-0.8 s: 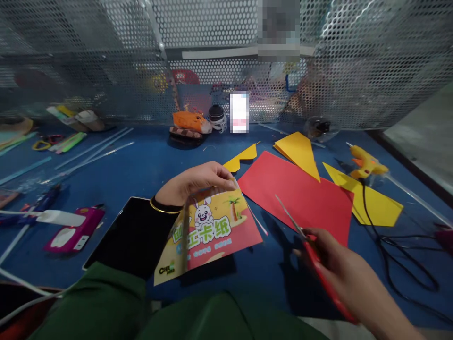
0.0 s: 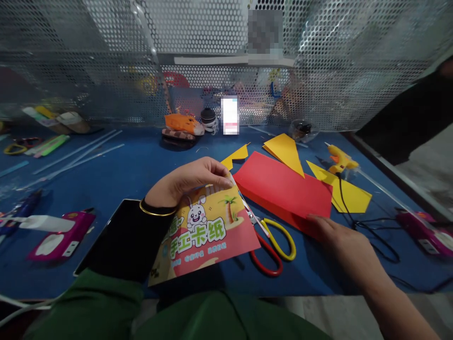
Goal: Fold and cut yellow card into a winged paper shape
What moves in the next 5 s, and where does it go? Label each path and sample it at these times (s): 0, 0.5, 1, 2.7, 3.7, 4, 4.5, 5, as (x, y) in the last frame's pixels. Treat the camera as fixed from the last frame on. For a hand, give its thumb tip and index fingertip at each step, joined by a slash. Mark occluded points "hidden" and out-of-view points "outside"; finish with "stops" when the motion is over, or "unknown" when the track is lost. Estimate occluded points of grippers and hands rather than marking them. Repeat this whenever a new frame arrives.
colorful printed card cover with rabbit: (202, 233) (204, 233) (209, 236) (215, 238) (216, 239) (217, 239) (221, 246) (220, 245)
scissors with red and yellow handles: (261, 232) (261, 232) (267, 235) (290, 246) (296, 251) (297, 252) (285, 245) (283, 245)
left hand: (234, 188)/(230, 189) (237, 189)/(233, 190) (240, 189)/(237, 191) (247, 195)/(244, 196) (246, 194)/(244, 195) (247, 195)/(245, 195) (251, 200)/(249, 201) (251, 201)/(249, 202)
right hand: (320, 227)/(308, 220) (318, 218)/(315, 218) (276, 249)/(263, 224) (317, 277)/(277, 235) unknown

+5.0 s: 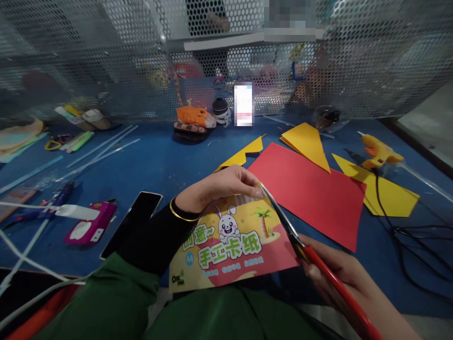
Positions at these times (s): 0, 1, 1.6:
right hand: (301, 268)/(281, 236) (298, 259)/(276, 240) (295, 256)/(273, 237)

